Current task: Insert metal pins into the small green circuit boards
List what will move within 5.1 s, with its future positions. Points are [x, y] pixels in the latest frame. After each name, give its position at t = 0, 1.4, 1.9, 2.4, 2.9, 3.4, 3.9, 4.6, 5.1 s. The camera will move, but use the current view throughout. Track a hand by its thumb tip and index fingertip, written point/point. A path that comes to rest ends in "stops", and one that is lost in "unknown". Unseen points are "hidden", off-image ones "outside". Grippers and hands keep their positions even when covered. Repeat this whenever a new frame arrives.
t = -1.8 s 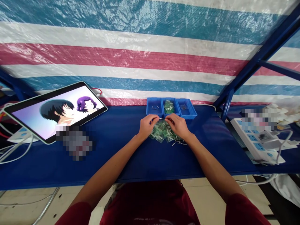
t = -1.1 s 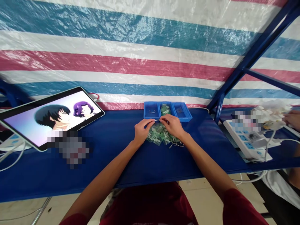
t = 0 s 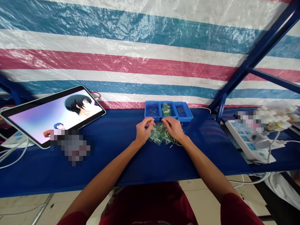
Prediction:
pile of green circuit boards and pins: [162, 134] [162, 134] [166, 134] [167, 133] [167, 132] [167, 132] [166, 133] [169, 133] [170, 133]
thin metal pin: [154, 122] [152, 108] hidden hidden hidden hidden hidden hidden hidden
left hand: [153, 122]/[155, 121] [152, 108]/[152, 107] [163, 146]/[163, 127] [167, 145]/[165, 126] [167, 143]/[164, 126] [166, 141]/[165, 125] [163, 136]/[162, 124] [167, 142]/[165, 125] [166, 141]/[165, 125]
right hand: [164, 121]/[161, 122] [167, 118]/[164, 119] [171, 146]/[171, 126] unknown

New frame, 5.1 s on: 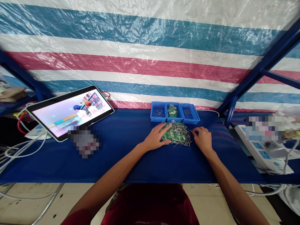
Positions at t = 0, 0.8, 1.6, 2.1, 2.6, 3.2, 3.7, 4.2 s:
pile of green circuit boards and pins: [176, 134] [170, 134] stops
thin metal pin: [192, 131] [169, 121] [168, 117] [167, 122] stops
left hand: [171, 142]/[171, 126] [167, 121]/[167, 122] [165, 119]/[166, 120] [163, 122]/[164, 123] stops
right hand: [195, 131]/[193, 132] [173, 119]/[172, 121] [172, 115]/[171, 118] [171, 122]/[169, 124] [172, 122]/[170, 123] stops

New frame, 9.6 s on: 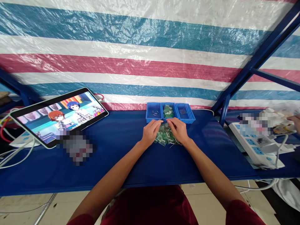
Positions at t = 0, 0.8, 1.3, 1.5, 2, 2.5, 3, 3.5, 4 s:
thin metal pin: [164, 121] [161, 124] [154, 109] hidden hidden hidden hidden hidden hidden
small green circuit board in clear bag: hidden hidden hidden hidden [155, 136] [162, 123] [162, 123] [163, 122] [161, 121]
left hand: [160, 125]/[163, 122] [160, 124]/[160, 125] [155, 109]/[154, 110] [158, 122]/[154, 128] [156, 140]/[157, 136] [161, 119]/[163, 120] [162, 125]/[161, 123] [163, 126]/[161, 127] [162, 124]/[161, 127]

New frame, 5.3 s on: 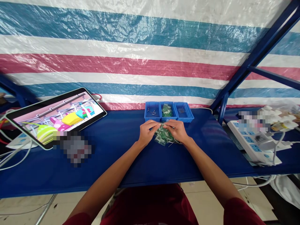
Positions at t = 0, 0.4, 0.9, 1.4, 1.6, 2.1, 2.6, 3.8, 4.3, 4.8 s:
left hand: [160, 125]/[161, 126] [160, 124]/[160, 124] [160, 124]/[159, 120] [158, 121]/[157, 121] [161, 125]/[160, 124] [159, 123]/[159, 123] [160, 124]/[158, 122] [154, 120]/[157, 121] [156, 124]/[158, 125] [163, 131]/[159, 134]
right hand: [164, 126]/[162, 127] [164, 124]/[161, 123] [165, 123]/[162, 122] [164, 124]/[161, 122] [165, 123]/[163, 124] [165, 124]/[162, 123] [166, 123]/[164, 123] [173, 116]/[170, 114] [167, 121]/[166, 123] [167, 128]/[167, 129]

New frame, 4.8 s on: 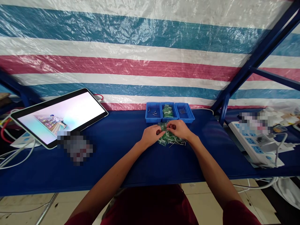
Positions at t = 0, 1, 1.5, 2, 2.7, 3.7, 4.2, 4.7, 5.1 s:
left hand: [164, 132]/[160, 135] [161, 128]/[158, 132] [161, 125]/[162, 124] [162, 126]/[162, 127] [161, 125]/[161, 126] [159, 124]/[160, 125] [159, 123]/[159, 126] [161, 126]/[160, 121] [160, 124]/[159, 121]
right hand: [168, 128]/[168, 129] [167, 129]/[167, 130] [169, 123]/[171, 123] [167, 122]/[169, 124] [167, 122]/[167, 124] [165, 124]/[165, 123] [164, 124]/[164, 126] [165, 123]/[166, 130] [164, 124]/[163, 124]

